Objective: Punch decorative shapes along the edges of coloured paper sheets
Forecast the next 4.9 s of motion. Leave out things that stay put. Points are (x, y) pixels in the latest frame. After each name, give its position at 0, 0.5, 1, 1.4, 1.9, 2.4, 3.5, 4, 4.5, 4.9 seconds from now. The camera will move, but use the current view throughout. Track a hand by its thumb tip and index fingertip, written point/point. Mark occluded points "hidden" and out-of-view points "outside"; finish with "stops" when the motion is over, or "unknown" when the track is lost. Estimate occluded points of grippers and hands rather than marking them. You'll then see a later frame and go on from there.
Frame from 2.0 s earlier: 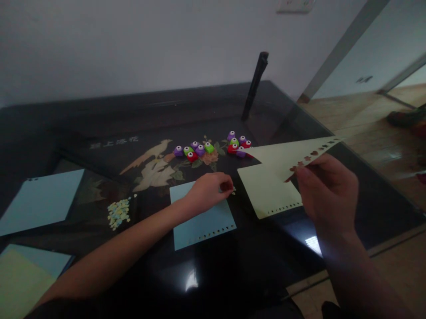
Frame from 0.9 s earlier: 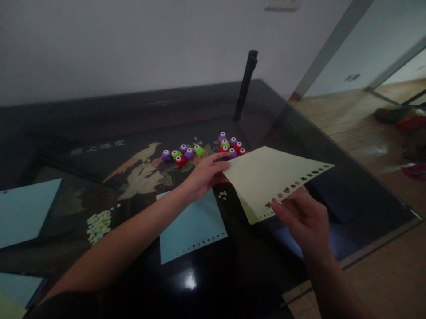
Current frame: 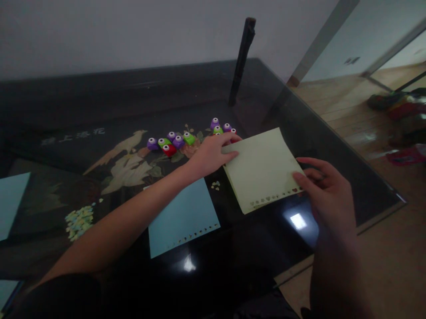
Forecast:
pale yellow punched paper sheet: (264, 168) (259, 179) (256, 179) (256, 180) (247, 192) stops
light blue punched paper sheet: (182, 216) (182, 216) (182, 216) (182, 216) (182, 216) (182, 216) (181, 208) (180, 207) (181, 212) (172, 199)
left hand: (236, 154)/(241, 144) (237, 163)/(241, 156) (235, 165)/(237, 159) (234, 165)/(238, 158) (234, 160)/(239, 156) (163, 187)/(167, 175) (166, 202)/(164, 179) (166, 203)/(165, 179) (157, 199)/(162, 183) (139, 185)/(142, 186)
right hand: (292, 173)/(296, 160) (281, 182)/(282, 171) (279, 183)/(278, 173) (279, 182)/(278, 174) (283, 178)/(281, 171) (205, 184)/(201, 174) (199, 174)/(194, 174) (197, 173)/(192, 174) (197, 174)/(192, 177) (193, 174)/(190, 167)

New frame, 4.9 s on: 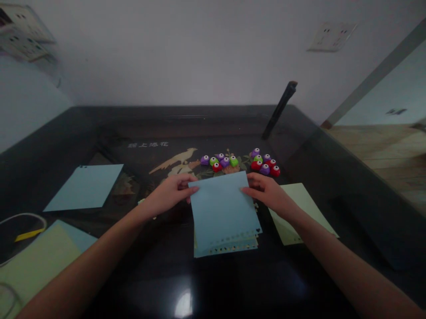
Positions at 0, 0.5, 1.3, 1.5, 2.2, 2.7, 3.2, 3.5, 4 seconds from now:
light blue punched paper sheet: (224, 207) (228, 191) (228, 189) (233, 192) (288, 180) (291, 177) (304, 169) (305, 169) (302, 170)
red craft punch: (217, 167) hidden hidden hidden (217, 167) (228, 171) (253, 189) stops
left hand: (199, 190)/(199, 191) (205, 195)/(206, 198) (207, 197)/(207, 203) (211, 197)/(212, 202) (219, 171)/(216, 164) (231, 178)/(233, 167) (258, 194)/(256, 189) (258, 195)/(252, 191) (258, 196)/(250, 189)
right hand: (241, 191)/(238, 185) (244, 191)/(242, 190) (246, 191)/(243, 187) (250, 198)/(245, 192) (294, 192)/(291, 188) (294, 191)/(294, 186) (300, 190)/(303, 189) stops

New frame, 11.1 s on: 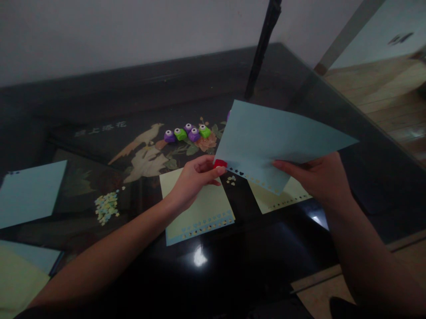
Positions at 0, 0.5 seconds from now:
light blue punched paper sheet: (270, 142) (294, 158)
red craft punch: (220, 166) (230, 179)
left hand: (226, 169)/(224, 164) (238, 182)/(234, 176)
right hand: (272, 163)/(281, 166) (288, 179)/(294, 173)

